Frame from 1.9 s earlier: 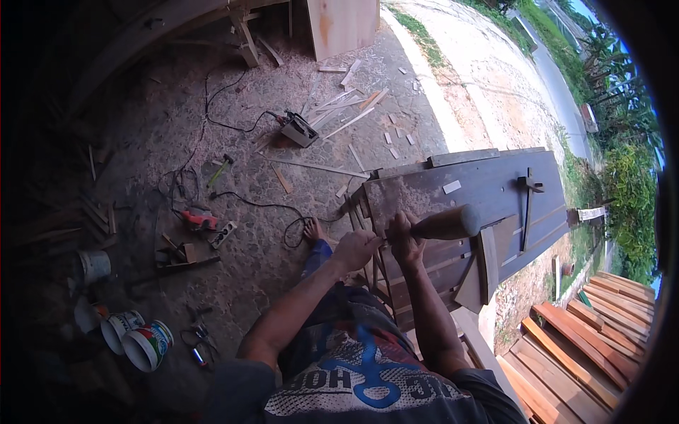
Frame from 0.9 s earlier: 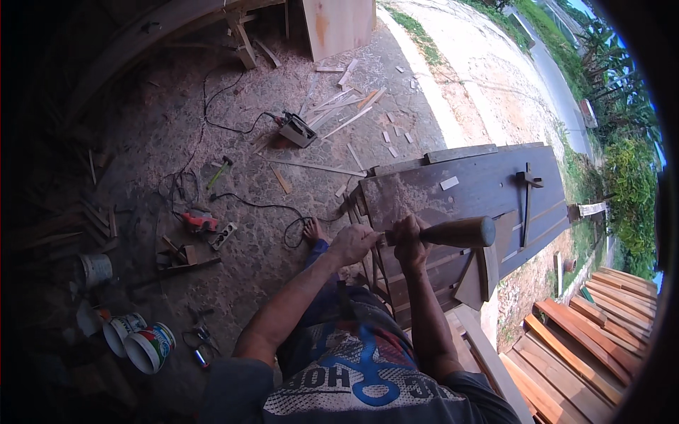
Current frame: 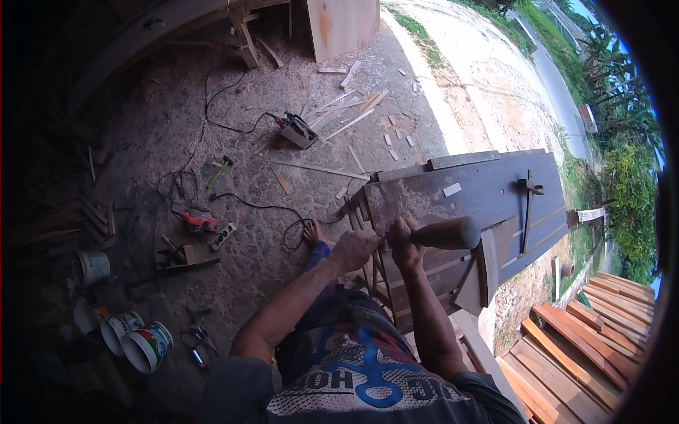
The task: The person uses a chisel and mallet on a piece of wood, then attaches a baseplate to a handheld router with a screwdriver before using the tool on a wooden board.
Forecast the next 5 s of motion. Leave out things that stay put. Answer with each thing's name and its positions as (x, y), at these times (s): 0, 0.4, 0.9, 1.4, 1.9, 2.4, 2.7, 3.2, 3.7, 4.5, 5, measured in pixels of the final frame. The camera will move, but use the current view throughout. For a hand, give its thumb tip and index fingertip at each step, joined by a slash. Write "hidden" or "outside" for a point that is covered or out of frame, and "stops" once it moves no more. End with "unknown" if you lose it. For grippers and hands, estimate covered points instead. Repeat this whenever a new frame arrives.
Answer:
large wooden-handled chisel: (434, 235) (434, 232) (433, 225) (431, 226) (456, 236) (445, 241) (441, 244) (434, 240) (436, 211) (428, 224) (461, 255)
small metal router bit: (381, 237) (382, 237) (381, 232) (381, 231) (384, 239) (383, 240) (382, 242) (383, 237) (381, 229) (383, 229) (420, 238)
left hand: (381, 240)/(371, 245) (378, 238)/(371, 252) (378, 231)/(373, 248) (384, 231)/(375, 243) (381, 243)/(373, 249) (382, 242)/(374, 248) (381, 244)/(374, 250) (384, 237)/(375, 248) (382, 231)/(374, 246) (382, 236)/(382, 232) (416, 244)/(421, 232)
right hand: (396, 219)/(394, 233) (397, 217)/(394, 232) (395, 211)/(394, 228) (393, 210)/(393, 228) (418, 211)/(412, 230) (410, 223)/(402, 242) (405, 225)/(402, 243) (398, 220)/(393, 241) (403, 203)/(397, 219) (403, 243)/(402, 236) (432, 265)/(431, 258)

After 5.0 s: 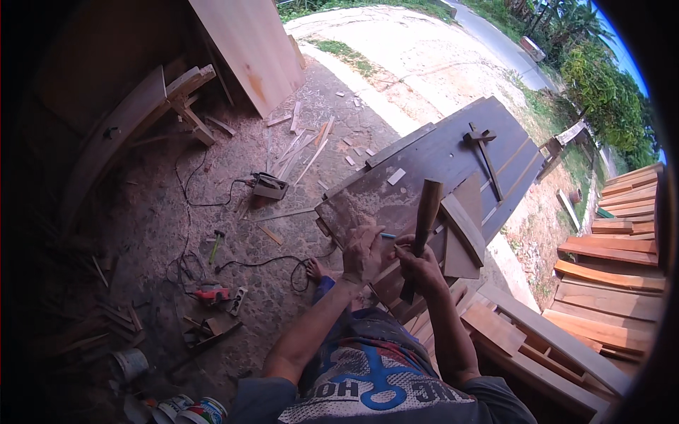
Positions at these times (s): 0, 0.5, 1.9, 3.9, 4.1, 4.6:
large wooden-handled chisel: (423, 228) (387, 213) hidden hidden hidden hidden
small metal router bit: (381, 230) (347, 263) hidden outside outside outside
silver and red corded trim router: (253, 419) (253, 419) (253, 419) outside outside outside
left hand: (379, 237)/(380, 225) (340, 258)/(341, 256) (251, 415)/(251, 415) outside outside outside
right hand: (398, 248)/(397, 243) (395, 238)/(399, 223) (246, 419)/(245, 420) outside outside outside

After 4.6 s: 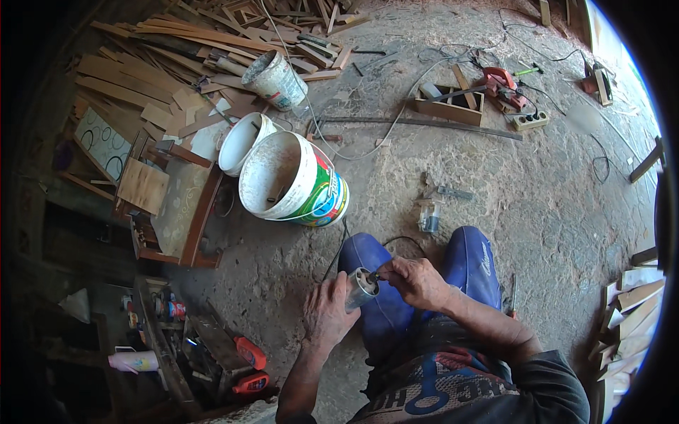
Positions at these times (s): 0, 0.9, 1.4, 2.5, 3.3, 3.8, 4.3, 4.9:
small metal router bit: (379, 277) (390, 286) (385, 289) (387, 290) (388, 290) (388, 291) (387, 294) (389, 287)
silver and red corded trim router: (349, 293) (360, 299) stops
left hand: (354, 305)/(342, 271) (373, 315)/(362, 284) (372, 318)/(359, 287) stops
right hand: (387, 279)/(385, 273) (402, 290)/(394, 281) (395, 294)/(390, 283) (400, 294)/(397, 287) (400, 293)/(396, 287) (400, 294)/(395, 288) (399, 296)/(394, 293) (398, 289)/(393, 283)

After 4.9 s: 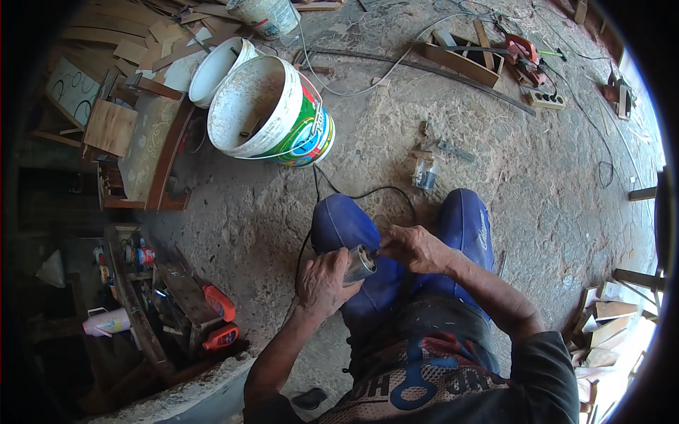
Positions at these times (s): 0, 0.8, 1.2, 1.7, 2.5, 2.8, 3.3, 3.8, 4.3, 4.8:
small metal router bit: (379, 251) (380, 250) (379, 248) (380, 246) (382, 249) (379, 247) (383, 249) (380, 249) (368, 230) (369, 220)
silver and red corded trim router: (344, 269) (346, 268) (344, 266) (345, 264) (346, 266) (343, 265) (345, 267) (345, 268) (340, 257) (339, 250)
left hand: (357, 284)/(344, 248) (359, 282)/(346, 248) (360, 280)/(345, 245) (360, 277)/(346, 245) (361, 279)/(348, 246) (359, 277)/(344, 244) (361, 279)/(348, 250) (360, 280)/(346, 249) (358, 268)/(338, 242) (358, 260)/(339, 237)
right hand: (388, 255)/(384, 247) (386, 254)/(386, 252) (387, 249)/(388, 245) (386, 246)/(387, 245) (389, 252)/(386, 246) (388, 249)/(382, 244) (396, 255)/(387, 247) (388, 253)/(387, 249) (390, 244)/(381, 223) (374, 226)/(370, 220)

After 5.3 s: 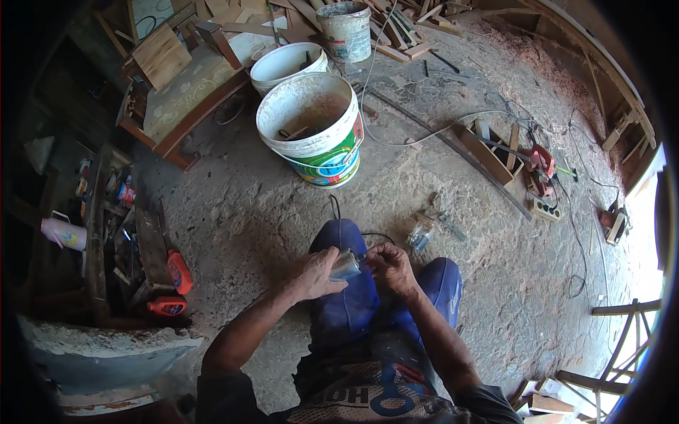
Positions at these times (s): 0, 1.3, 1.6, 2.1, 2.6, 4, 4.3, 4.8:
small metal router bit: (365, 257) (359, 292) (362, 293) (357, 284) stops
silver and red corded trim router: (331, 270) (324, 292) (322, 292) (321, 286) stops
left hand: (344, 284)/(335, 259) (343, 306)/(355, 276) (346, 310)/(351, 285) (343, 301)/(347, 276) stops
right hand: (369, 255)/(368, 257) (378, 304)/(370, 293) (373, 305)/(371, 298) (366, 293)/(366, 286) (362, 292)/(362, 284) (360, 290)/(362, 286) (362, 289)/(362, 286) (367, 288)/(367, 281)

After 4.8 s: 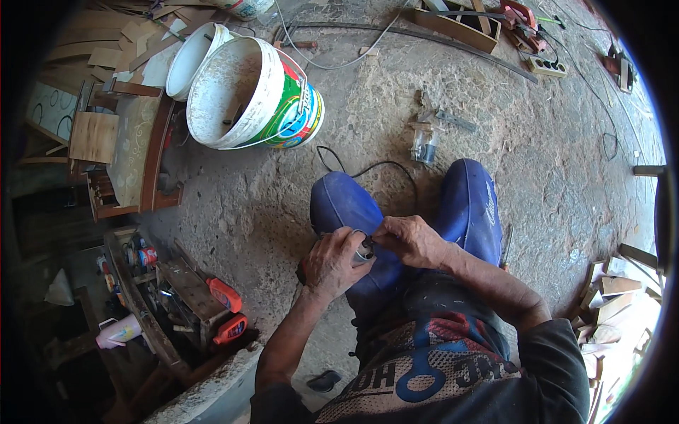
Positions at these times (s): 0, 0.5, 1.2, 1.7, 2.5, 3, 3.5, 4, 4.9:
small metal router bit: (370, 240) (383, 228) (359, 274) (366, 260) (385, 224) (465, 173) (479, 183) (588, 182) hidden
silver and red corded trim router: (339, 258) (339, 258) (335, 282) (337, 268) (334, 244) (351, 186) (364, 194) (419, 184) hidden
left hand: (367, 261)/(361, 234) (363, 264)/(352, 240) (357, 283)/(345, 266) (371, 273)/(359, 250) (370, 246)/(365, 224) (386, 192)/(384, 171) (388, 201)/(389, 181) (455, 193)/(441, 178) unknown
right hand: (384, 243)/(380, 235) (388, 238)/(390, 232) (369, 277)/(369, 271) (376, 264)/(377, 257) (394, 227)/(398, 223) (474, 176)/(468, 183) (488, 188)/(484, 192) (470, 198)/(453, 206) unknown

